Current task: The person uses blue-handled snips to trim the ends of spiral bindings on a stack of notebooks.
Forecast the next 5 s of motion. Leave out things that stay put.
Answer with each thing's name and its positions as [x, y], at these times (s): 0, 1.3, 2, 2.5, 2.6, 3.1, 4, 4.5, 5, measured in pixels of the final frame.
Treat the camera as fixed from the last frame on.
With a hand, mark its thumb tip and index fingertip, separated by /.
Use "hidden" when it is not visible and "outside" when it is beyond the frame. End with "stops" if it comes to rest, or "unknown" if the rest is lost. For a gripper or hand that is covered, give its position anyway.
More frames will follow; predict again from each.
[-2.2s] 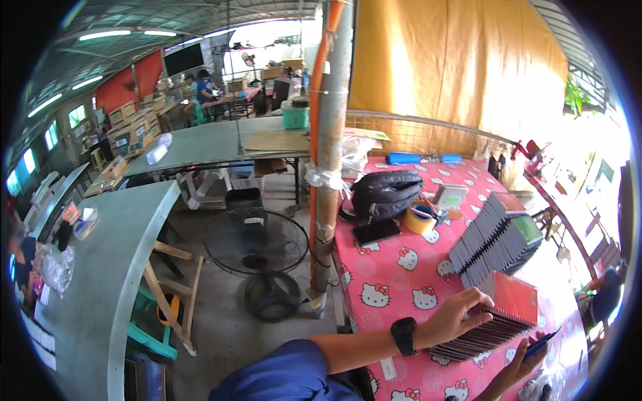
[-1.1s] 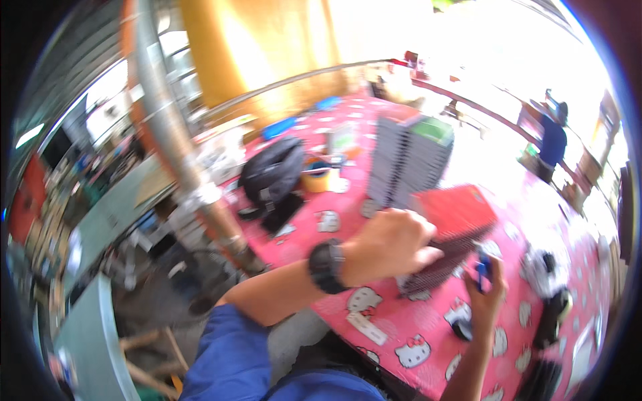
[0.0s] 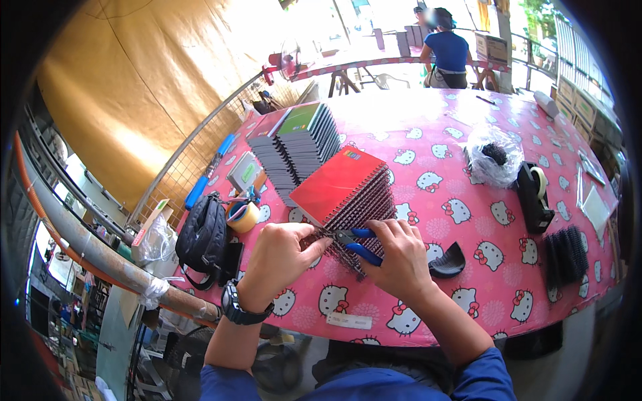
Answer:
blue-handled snips: [353, 242] [361, 247] [358, 250] [361, 251] [362, 251] [362, 251] [392, 302] [387, 278] [364, 236]
bunch of black spiral offcuts: hidden hidden hidden hidden hidden hidden [326, 298] [296, 257] [304, 256]
left hand: [326, 241]/[319, 239] [310, 237]/[311, 234] [330, 247]/[323, 246] [322, 245]/[323, 239] [318, 244]/[322, 238] [316, 246]/[322, 240] [330, 296]/[322, 294] [280, 246]/[293, 249] [307, 235]/[325, 240]
right hand: [365, 252]/[373, 228] [370, 260]/[376, 234] [370, 263]/[375, 231] [373, 265]/[378, 234] [373, 264]/[379, 235] [371, 260]/[378, 235] [397, 310]/[399, 286] [381, 288]/[389, 268] [363, 252]/[368, 208]

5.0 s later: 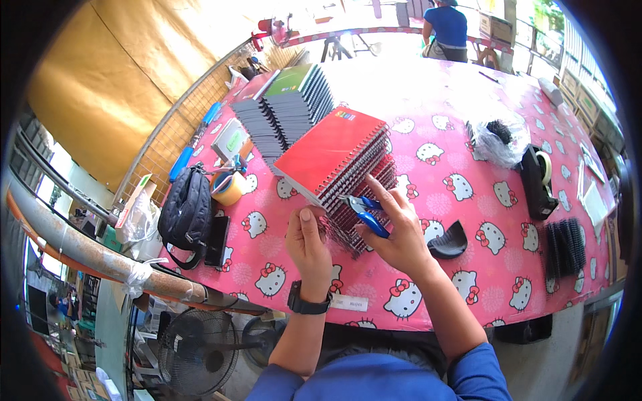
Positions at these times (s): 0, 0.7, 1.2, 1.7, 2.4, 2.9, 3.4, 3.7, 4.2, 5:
blue-handled snips: [363, 212] [361, 228] [363, 232] [365, 233] [363, 235] [363, 237] [365, 240] [373, 239] [375, 239] [370, 245]
bunch of black spiral offcuts: [295, 233] [313, 232] [309, 237] [305, 236] [308, 237] [312, 239] [315, 239] [312, 237] [314, 237] [331, 243]
left hand: [299, 210]/[319, 215] [335, 227]/[324, 219] [331, 235]/[320, 229] [327, 233]/[318, 230] [327, 233]/[319, 232] [331, 238]/[323, 234] [334, 238]/[323, 238] [330, 236]/[320, 236] [331, 236]/[325, 235] [348, 241]/[335, 238]
right hand: [362, 229]/[369, 180] [372, 243]/[379, 210] [371, 247]/[379, 215] [373, 248]/[379, 214] [374, 245]/[379, 223] [373, 250]/[380, 226] [377, 251]/[378, 222] [382, 254]/[383, 226] [380, 252]/[386, 232] [378, 258]/[384, 240]

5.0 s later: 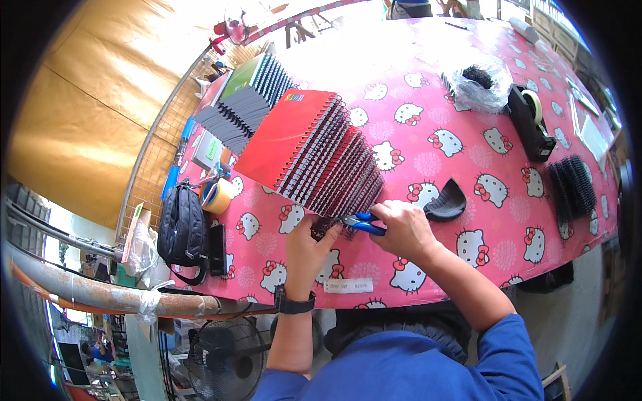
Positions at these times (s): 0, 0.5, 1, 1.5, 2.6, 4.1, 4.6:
blue-handled snips: [361, 223] [358, 226] [363, 225] [390, 227] stops
bunch of black spiral offcuts: [320, 230] [317, 233] [321, 232] [308, 252] hidden [538, 130] [480, 80]
left hand: [336, 224]/[324, 223] [329, 225]/[323, 228] [332, 226]/[326, 227] [317, 245]/[304, 235] [318, 262]/[321, 271] [387, 268]/[383, 255] [319, 273]/[314, 266]
right hand: [373, 235]/[374, 215] [372, 239]/[369, 212] [376, 234]/[376, 218] [396, 240]/[398, 206] [380, 312]/[379, 299] [543, 112]/[537, 111] [469, 94]/[473, 92]

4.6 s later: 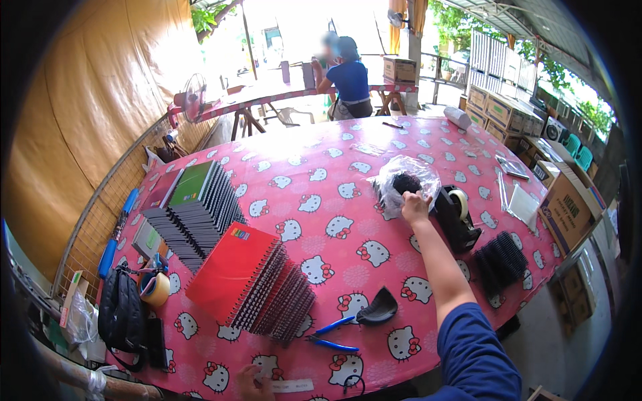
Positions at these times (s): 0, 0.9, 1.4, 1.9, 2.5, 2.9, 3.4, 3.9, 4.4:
blue-handled snips: [329, 337] [348, 325] [351, 336] [368, 328] [304, 339] stops
left hand: [259, 374]/[253, 367] outside [185, 363]/[126, 368] unknown
right hand: [395, 200]/[399, 197] [368, 336]/[358, 309] [380, 328]/[347, 324] [370, 319]/[360, 310] [319, 337]/[315, 314] [317, 333]/[315, 317] [318, 336]/[312, 317] [316, 338]/[312, 322] [319, 341]/[315, 324]

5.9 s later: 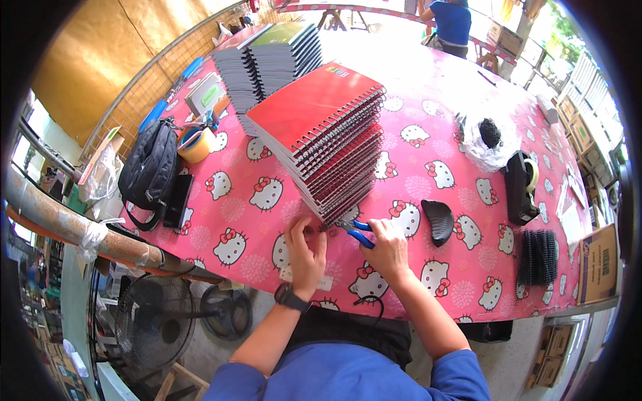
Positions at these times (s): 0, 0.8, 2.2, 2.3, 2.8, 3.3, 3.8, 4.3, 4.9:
blue-handled snips: [356, 231] [316, 256] [348, 229] [347, 229] [337, 231] stops
left hand: [327, 237]/[314, 222] [315, 243]/[286, 202] [334, 238]/[303, 207] [334, 238]/[303, 206] [338, 237]/[302, 202] [336, 237]/[298, 202] [336, 236]/[299, 202] [329, 231]/[298, 202] [323, 230]/[308, 215]
right hand: [363, 242]/[368, 224] [327, 267]/[325, 241] [357, 240]/[364, 220] [356, 240]/[363, 220] [348, 244]/[359, 221] [354, 241]/[363, 224] stops

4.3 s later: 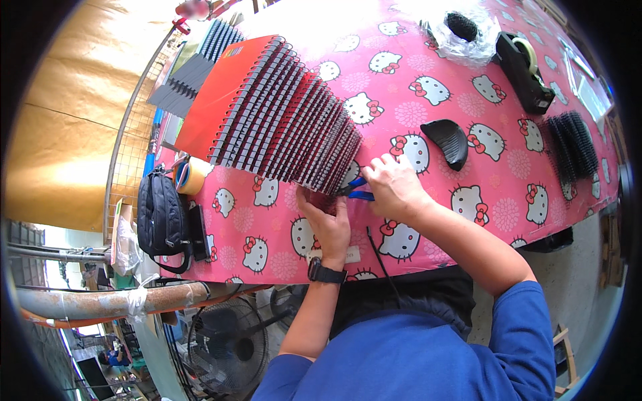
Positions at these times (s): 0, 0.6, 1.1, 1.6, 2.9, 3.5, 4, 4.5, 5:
blue-handled snips: [354, 190] [355, 191] [357, 191] [353, 191] [408, 170] [408, 170] [408, 170] [415, 169] [409, 161]
small bunch of dark spiral offcuts: [324, 204] [325, 205] [323, 207] [322, 204] [361, 235] hidden hidden hidden hidden
left hand: [341, 198]/[297, 184] [335, 200]/[313, 191] [334, 201]/[313, 194] [330, 201]/[313, 194] [373, 219]/[363, 224] [381, 242]/[372, 225] [348, 196]/[298, 162] [345, 192]/[284, 155] [218, 122]/[174, 83]
right hand: [376, 197]/[372, 178] [372, 197]/[371, 177] [375, 197]/[375, 187] [374, 194]/[370, 180] [379, 206]/[360, 216] [517, 5]/[519, 6] [406, 197]/[403, 159] [426, 189]/[419, 157] [417, 181]/[398, 151]

